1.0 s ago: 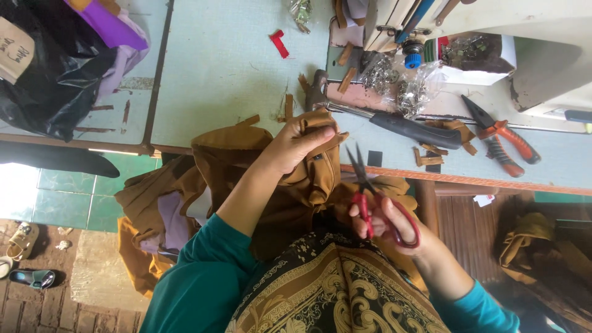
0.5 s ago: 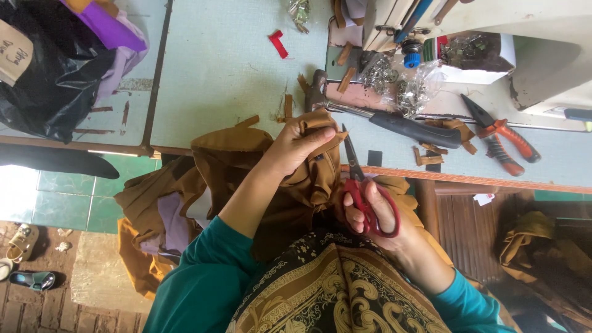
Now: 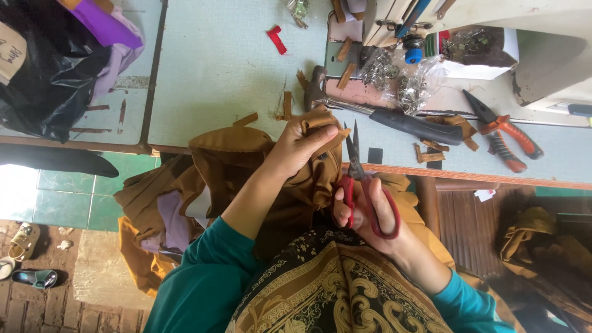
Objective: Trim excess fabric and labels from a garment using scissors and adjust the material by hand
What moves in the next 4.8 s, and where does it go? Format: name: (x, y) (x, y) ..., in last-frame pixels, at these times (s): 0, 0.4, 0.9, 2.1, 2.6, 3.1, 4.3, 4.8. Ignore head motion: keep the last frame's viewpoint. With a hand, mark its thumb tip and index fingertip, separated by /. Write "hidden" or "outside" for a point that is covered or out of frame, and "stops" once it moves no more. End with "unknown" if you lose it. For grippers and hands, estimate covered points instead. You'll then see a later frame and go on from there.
red-handled scissors: (362, 183) (371, 181) (386, 154) (497, 158) (581, 150) (574, 185) (440, 166) (430, 188)
mustard-brown garment: (282, 185) (287, 185) (292, 189) (314, 195) (334, 197) (328, 198) (310, 200) (309, 200)
left hand: (339, 127)/(343, 128) (342, 128)/(344, 131) (351, 160)/(357, 143) (327, 176)/(324, 187) (349, 169)/(337, 181) (354, 179)/(349, 177) (370, 176)/(368, 179) (377, 183)/(388, 176)
right hand: (382, 181)/(336, 195) (385, 179)/(347, 194) (343, 170)/(359, 158) (481, 174)/(494, 157) (578, 165)/(589, 156) (543, 199)/(556, 210) (426, 192)/(435, 159) (429, 212)/(428, 177)

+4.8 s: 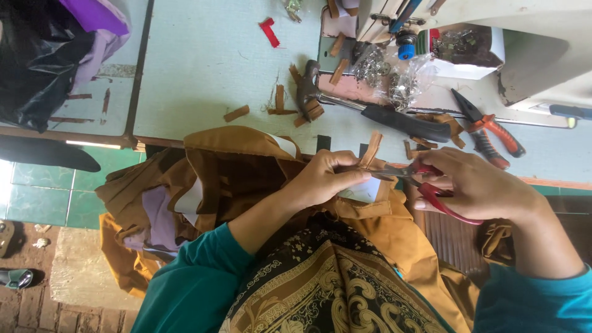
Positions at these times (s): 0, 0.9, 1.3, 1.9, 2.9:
left hand: (368, 178)/(379, 171) (368, 180)/(371, 182) (368, 184)/(375, 182) (369, 186)/(372, 185) (370, 178)/(378, 181)
right hand: (417, 207)/(416, 173) (405, 209)/(415, 186) (401, 206)/(411, 191) (396, 207)/(407, 191) (409, 199)/(416, 180)

